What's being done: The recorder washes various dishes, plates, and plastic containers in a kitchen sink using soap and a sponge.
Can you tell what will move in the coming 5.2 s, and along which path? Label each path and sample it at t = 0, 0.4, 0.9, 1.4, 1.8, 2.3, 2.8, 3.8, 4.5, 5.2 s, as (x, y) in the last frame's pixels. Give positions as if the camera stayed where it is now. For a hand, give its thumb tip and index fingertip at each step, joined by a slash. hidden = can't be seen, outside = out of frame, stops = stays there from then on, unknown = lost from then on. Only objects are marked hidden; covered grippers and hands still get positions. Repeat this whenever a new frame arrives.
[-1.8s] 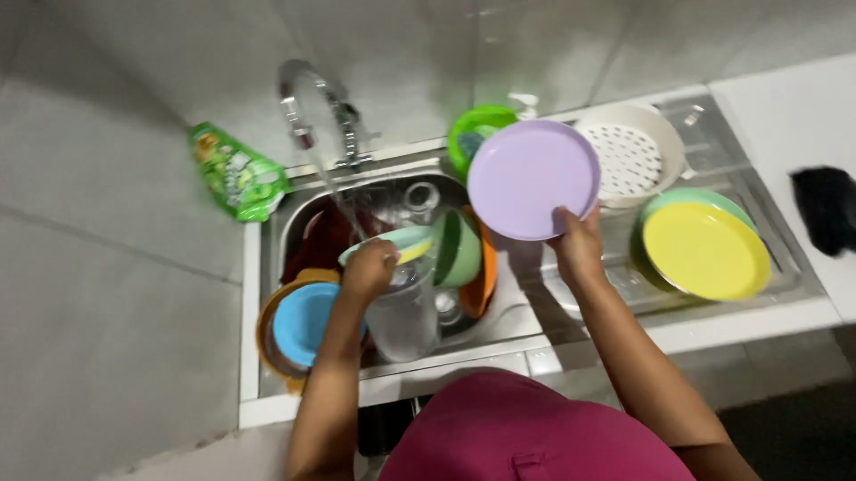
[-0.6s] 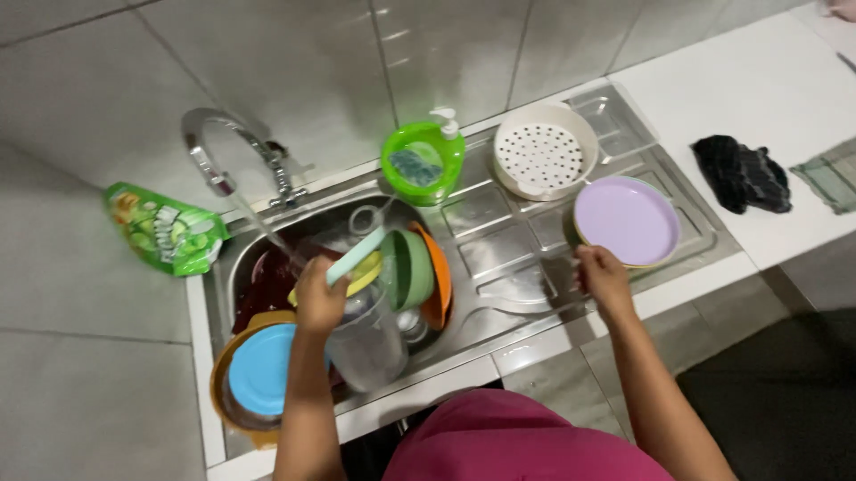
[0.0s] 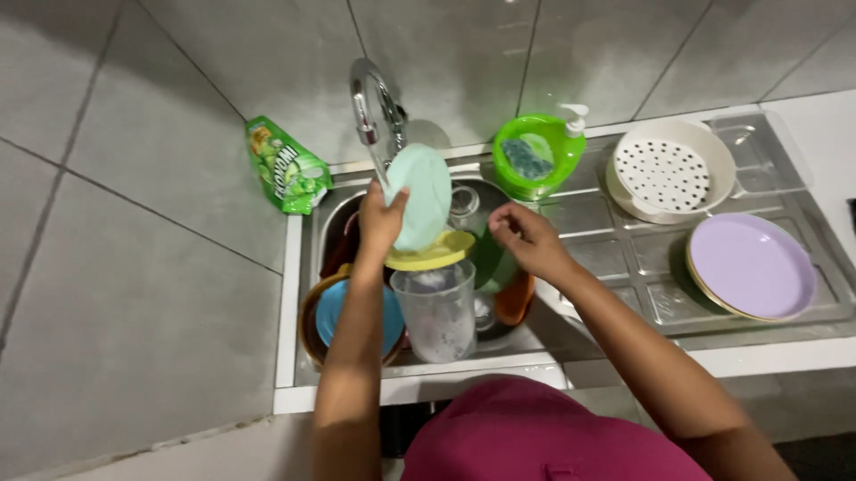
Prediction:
mint green plastic plate: (417, 198) (419, 212) (383, 247) (420, 228) (424, 231) (429, 229) (403, 226) (415, 226) (430, 226) (429, 219)
left hand: (407, 190)/(393, 185) (397, 219)/(396, 216) (331, 263)/(339, 254) (386, 228)/(356, 211) (446, 227)/(426, 188) (437, 224)/(419, 188) (426, 276)/(384, 217) (364, 231)/(377, 218) (447, 222)/(429, 189) (478, 241)/(466, 198)
right hand: (495, 225)/(494, 222) (407, 227)/(403, 196) (415, 218)/(421, 199) (450, 210)/(447, 196) (457, 218)/(457, 208) (458, 213)/(455, 202) (411, 187)/(410, 181) (460, 212)/(449, 215) (473, 211)/(461, 207) (478, 208)/(471, 195)

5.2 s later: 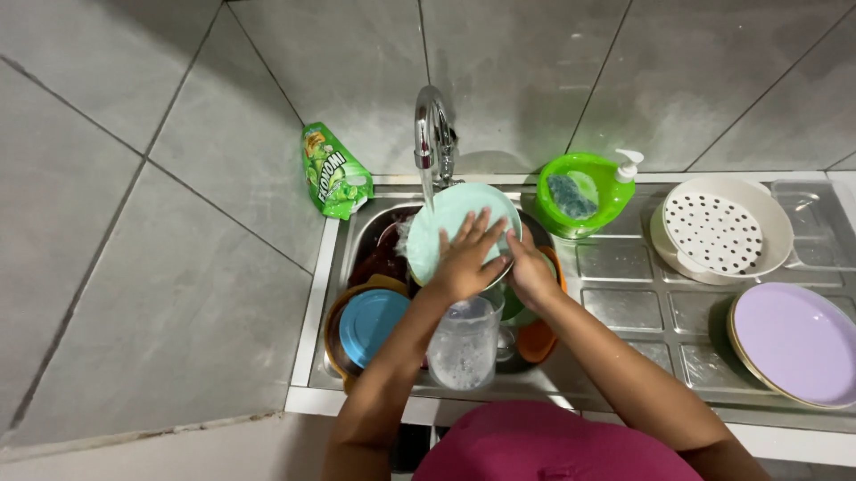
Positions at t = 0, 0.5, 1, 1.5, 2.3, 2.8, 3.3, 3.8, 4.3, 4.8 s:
mint green plastic plate: (463, 238) (477, 229) (426, 233) (402, 229) (444, 279) (581, 236) (670, 257) (798, 329) (801, 326) (778, 324)
yellow plastic plate: (460, 274) (460, 274) (460, 274) (460, 274) (460, 274) (460, 274) (460, 274) (460, 274) (464, 262) (466, 257)
left hand: (509, 266)/(502, 222) (436, 247)/(417, 213) (403, 259)/(386, 221) (387, 262)/(367, 221) (424, 317)/(402, 292) (507, 289)/(493, 266) (547, 284)/(537, 256) (538, 287)/(537, 267) (486, 270)/(475, 246) (451, 249)/(446, 252)
right hand: (512, 233)/(507, 220) (534, 227)/(520, 221) (478, 236)/(466, 235) (469, 255)/(461, 246) (519, 283)/(495, 283) (601, 298)/(631, 251) (694, 325)/(736, 298) (810, 381)/(853, 388) (795, 365)/outside (621, 306)/(650, 281)

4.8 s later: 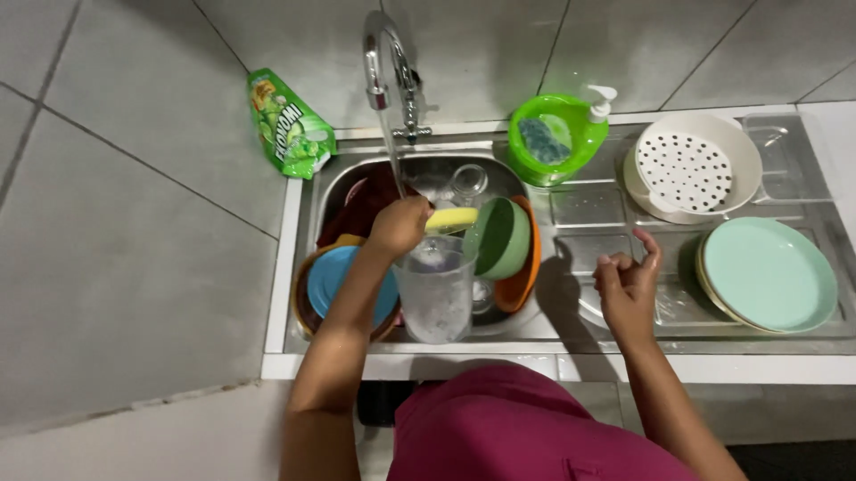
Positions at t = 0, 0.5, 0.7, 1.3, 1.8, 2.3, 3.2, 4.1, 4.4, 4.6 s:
yellow plastic plate: (445, 218) (415, 178) (402, 187) (349, 190) (423, 203) (438, 194) (391, 197) (397, 202) (411, 199) (435, 192)
left hand: (430, 210)/(425, 214) (413, 173)/(403, 163) (398, 180)/(389, 175) (324, 204)/(332, 186) (387, 224)/(393, 214) (460, 214)/(442, 179) (365, 213)/(391, 197) (350, 221)/(382, 201) (356, 212)/(386, 193) (386, 212)/(398, 197)
right hand: (604, 260)/(634, 234) (459, 240)/(458, 214) (435, 234)/(435, 208) (433, 209)/(435, 219) (470, 200)/(466, 193) (469, 207)/(474, 188) (367, 207)/(370, 170) (434, 189)/(435, 147) (466, 198)/(458, 193) (496, 191)/(490, 178)

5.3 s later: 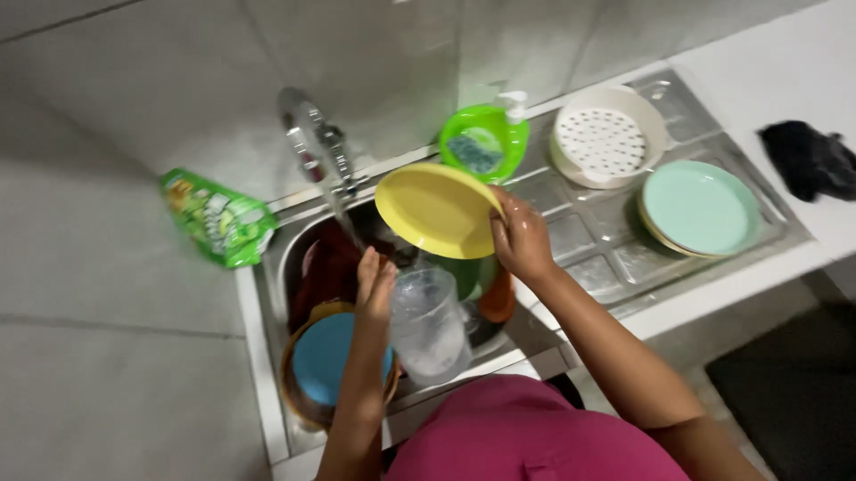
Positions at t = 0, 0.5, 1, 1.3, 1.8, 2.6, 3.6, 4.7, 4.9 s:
yellow plastic plate: (439, 210) (706, 191) (700, 192) (690, 196) (659, 211) stops
clear plastic pitcher: (428, 325) (433, 322) (423, 311) (412, 286) (416, 245) (385, 234) (335, 233) (345, 231) (351, 223)
left hand: (386, 268)/(370, 247) (460, 315)/(452, 321) (439, 300)/(435, 306) (409, 277)/(413, 275) (369, 225)/(380, 226) (329, 241)/(344, 238) (336, 250)/(340, 234) (349, 333)/(330, 318) (350, 334)/(343, 321)
right hand: (495, 215)/(488, 186) (718, 218)/(726, 221) (716, 217)/(720, 223) (688, 214)/(722, 217) (497, 218)/(498, 192) (443, 237)/(439, 221) (377, 203)/(370, 207) (363, 267)/(382, 241) (365, 250)/(391, 230)

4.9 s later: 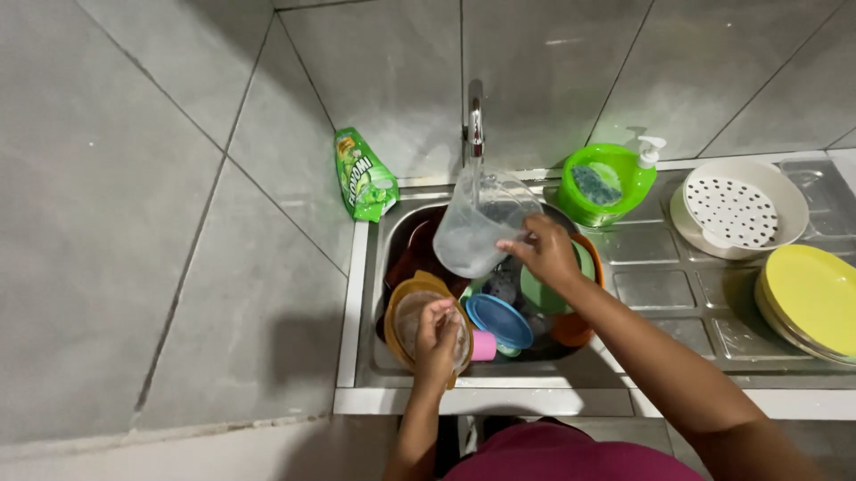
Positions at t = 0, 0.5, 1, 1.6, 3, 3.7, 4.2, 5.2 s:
clear plastic pitcher: (483, 223) (483, 234) (492, 242) (497, 246) (498, 225) (481, 244) (481, 233) (498, 245)
left hand: (455, 317)/(450, 304) (450, 309)/(450, 303) (460, 313)/(458, 307) (438, 284)/(448, 277) (505, 191)/(464, 170) (435, 274)/(429, 262) (439, 290)/(434, 278) (457, 293)/(450, 283)
right hand: (498, 247)/(526, 238) (496, 265)/(522, 249) (508, 274)/(528, 254) (523, 248)/(549, 228) (539, 226)/(531, 241) (494, 267)/(497, 253) (498, 269)/(501, 261) (503, 272)/(507, 261)

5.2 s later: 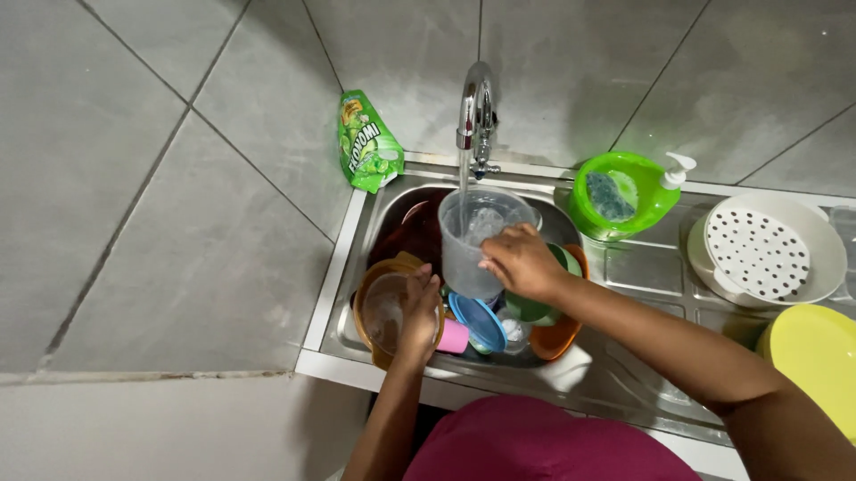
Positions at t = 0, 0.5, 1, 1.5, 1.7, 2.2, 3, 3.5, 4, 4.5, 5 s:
clear plastic pitcher: (483, 240) (473, 231) (465, 239) (478, 235) (476, 238) (480, 243) (461, 246) (464, 266) (459, 255) (510, 234) (464, 240)
left hand: (434, 280)/(432, 268) (438, 261)/(427, 248) (432, 245)/(430, 222) (442, 240)/(441, 208) (441, 244)/(443, 211) (444, 244)/(450, 217) (422, 224)/(428, 210) (406, 250)/(414, 243) (410, 247)/(401, 231) (469, 207)/(462, 194) (425, 231)/(406, 207)
right hand: (482, 269)/(489, 259) (489, 276)/(486, 270) (453, 222)/(443, 227) (473, 264)/(472, 259) (464, 256)/(461, 246) (471, 257)/(467, 248) (465, 283)/(468, 268) (481, 243)/(482, 252) (494, 225)/(489, 237) (561, 224)/(553, 231) (507, 212)/(498, 223)

